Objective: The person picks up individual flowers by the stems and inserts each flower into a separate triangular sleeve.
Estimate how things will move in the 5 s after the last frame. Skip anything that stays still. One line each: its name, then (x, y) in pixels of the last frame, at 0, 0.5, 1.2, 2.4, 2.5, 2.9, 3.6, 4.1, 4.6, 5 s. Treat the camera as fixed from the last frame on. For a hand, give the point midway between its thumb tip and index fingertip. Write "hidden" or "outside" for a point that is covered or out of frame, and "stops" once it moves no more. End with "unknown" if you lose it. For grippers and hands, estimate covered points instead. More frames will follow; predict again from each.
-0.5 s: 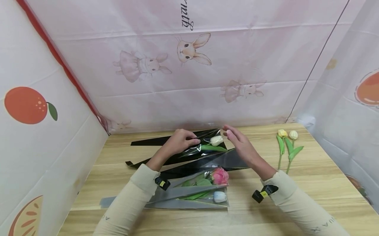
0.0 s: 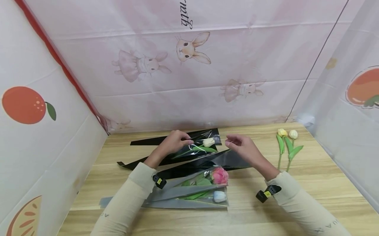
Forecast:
white tulip: (190, 151) (183, 145) (180, 147) (180, 146) (190, 141) (190, 141) hidden hidden hidden hidden
black triangular sleeve: (178, 154) (171, 155) (167, 156) (166, 159) (158, 158) stops
left hand: (190, 144) (185, 144) (182, 145) (182, 139) (184, 136) (204, 137) (219, 147) (224, 149) stops
right hand: (223, 139) (229, 148) (239, 157) (240, 162) (240, 163) (239, 163) (233, 159) (232, 158) (233, 151) (233, 151)

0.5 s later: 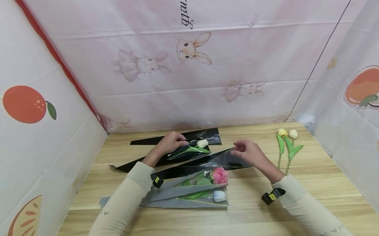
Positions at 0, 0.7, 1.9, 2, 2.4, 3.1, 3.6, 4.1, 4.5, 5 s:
white tulip: (185, 152) (181, 153) (181, 152) (191, 147) (191, 147) hidden hidden hidden hidden hidden
black triangular sleeve: (172, 156) (168, 157) (166, 160) (160, 160) stops
left hand: (185, 144) (182, 145) (183, 139) (184, 136) (205, 137) (219, 147) (224, 150) stops
right hand: (229, 148) (239, 157) (240, 162) (240, 163) (239, 163) (233, 160) (232, 158) (233, 152) stops

